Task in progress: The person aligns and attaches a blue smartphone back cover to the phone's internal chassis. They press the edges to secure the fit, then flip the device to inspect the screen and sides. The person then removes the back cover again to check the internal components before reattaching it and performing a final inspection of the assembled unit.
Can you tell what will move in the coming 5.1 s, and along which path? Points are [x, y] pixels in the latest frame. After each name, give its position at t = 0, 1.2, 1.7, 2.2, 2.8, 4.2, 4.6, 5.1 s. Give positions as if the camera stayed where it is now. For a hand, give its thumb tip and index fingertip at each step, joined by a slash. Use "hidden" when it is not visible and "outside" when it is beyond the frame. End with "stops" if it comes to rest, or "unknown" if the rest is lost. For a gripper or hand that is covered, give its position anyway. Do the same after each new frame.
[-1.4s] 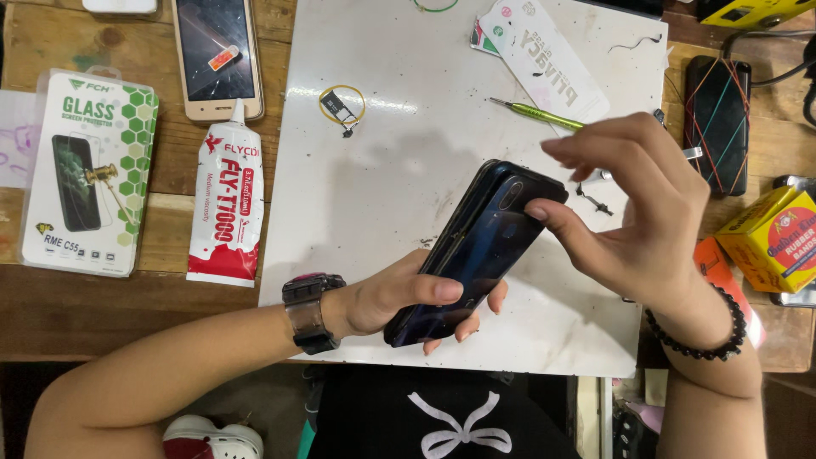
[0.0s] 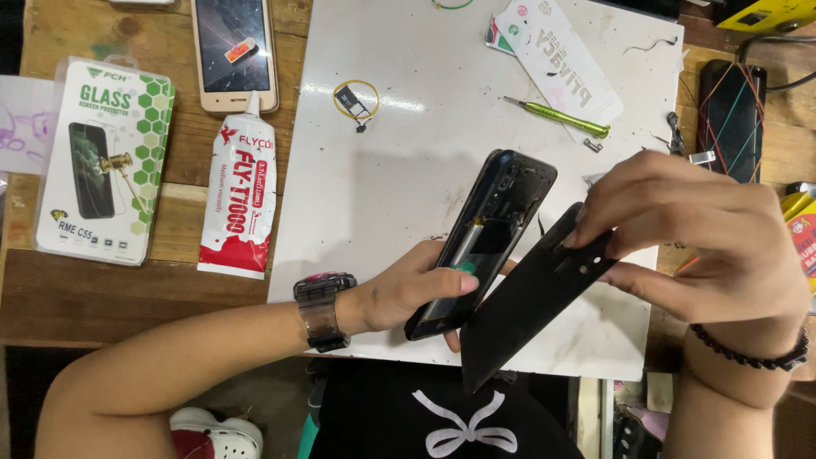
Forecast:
blue smartphone back cover: [533, 298] [494, 268] [505, 292] [487, 275] [493, 254] [505, 313] [504, 298] [511, 278]
black smartphone chassis with screen: [482, 242] [472, 253] [498, 282] hidden hidden [503, 278] [503, 272] [505, 263]
left hand: [468, 279]/[506, 269] [458, 320]/[501, 313] [446, 344]/[517, 319] [457, 326]/[522, 274] [486, 295]/[493, 284] [461, 283]/[517, 230] [458, 281]/[515, 227] [460, 282]/[511, 226]
right hand: [597, 273]/[614, 254] [523, 234]/[516, 183] [530, 293]/[535, 265] [558, 229]/[544, 185] [540, 236]/[548, 186] [544, 304]/[541, 279] [535, 304]/[547, 272] [502, 288]/[544, 248]

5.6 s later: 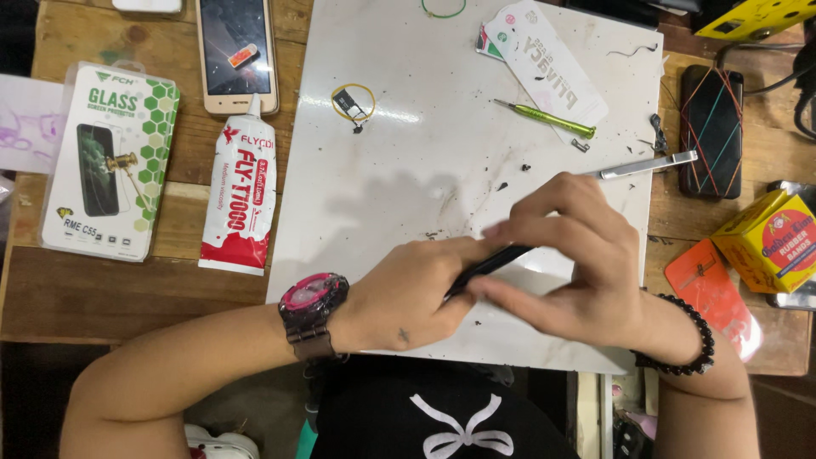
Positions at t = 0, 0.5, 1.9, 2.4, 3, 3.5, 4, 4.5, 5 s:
blue smartphone back cover: [488, 268] [498, 259] [486, 242] [496, 249] [504, 267] [506, 286] [507, 276] [509, 265] [507, 264]
left hand: [478, 293]/[505, 253] [487, 295]/[482, 297] [487, 278]/[515, 257] [477, 294]/[510, 266] [476, 311]/[512, 290] [470, 322]/[484, 307] [473, 318]/[502, 285] [473, 310]/[504, 273] [475, 305]/[498, 290]
right hand: [481, 282]/[509, 230] [584, 171]/[589, 164] [550, 208]/[536, 168] [553, 241]/[551, 206] [557, 252]/[547, 230] [550, 266]/[534, 239] [561, 241]/[577, 224] [567, 211]/[570, 210] [562, 216]/[558, 200]

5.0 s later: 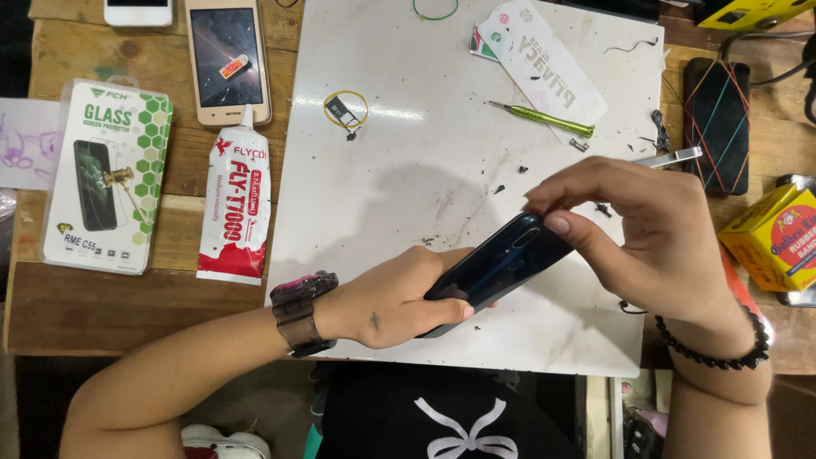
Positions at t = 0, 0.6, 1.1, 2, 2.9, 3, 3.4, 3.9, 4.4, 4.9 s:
blue smartphone back cover: [498, 268] [501, 268] [501, 266] [500, 268] [499, 292] [496, 292] [495, 291] [490, 284] [481, 284] [509, 217]
left hand: [467, 310]/[492, 293] [466, 309]/[490, 282] [467, 308]/[488, 278] [471, 309]/[500, 281] [477, 318]/[478, 316] [478, 319]/[477, 317] [480, 321]/[481, 317] [479, 309]/[493, 296] [485, 298]/[486, 296] [464, 300]/[473, 177]
right hand: [552, 219]/[548, 202] [552, 230]/[543, 212] [551, 234]/[553, 229] [535, 232]/[540, 227] [558, 243]/[528, 220] [558, 241]/[531, 223] [553, 233]/[528, 221] [545, 209]/[525, 194] [493, 253]/[498, 241] [561, 159]/[570, 154]

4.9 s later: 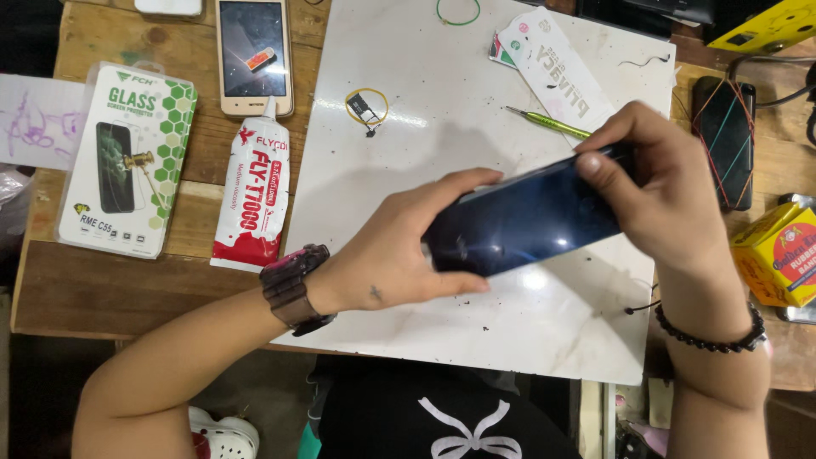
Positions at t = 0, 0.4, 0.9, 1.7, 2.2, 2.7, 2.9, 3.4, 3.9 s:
blue smartphone back cover: [530, 214] [511, 182] [491, 179] [487, 193] [494, 195] [498, 197] [499, 200] [504, 211] [509, 219]
left hand: [485, 291]/[500, 172] [460, 245]/[462, 143] [445, 239]/[443, 149] [441, 236]/[450, 159] [464, 242]/[466, 156] [468, 245]/[472, 159] [463, 245]/[471, 163] [462, 245]/[490, 177] [464, 247]/[497, 176]
right hand: [581, 162]/[590, 158] [550, 130]/[557, 133] [527, 135]/[538, 136] [519, 233]/[511, 158] [522, 232]/[519, 158] [520, 247]/[523, 170] [519, 244]/[532, 163] [522, 246]/[549, 182] [521, 251]/[559, 190]

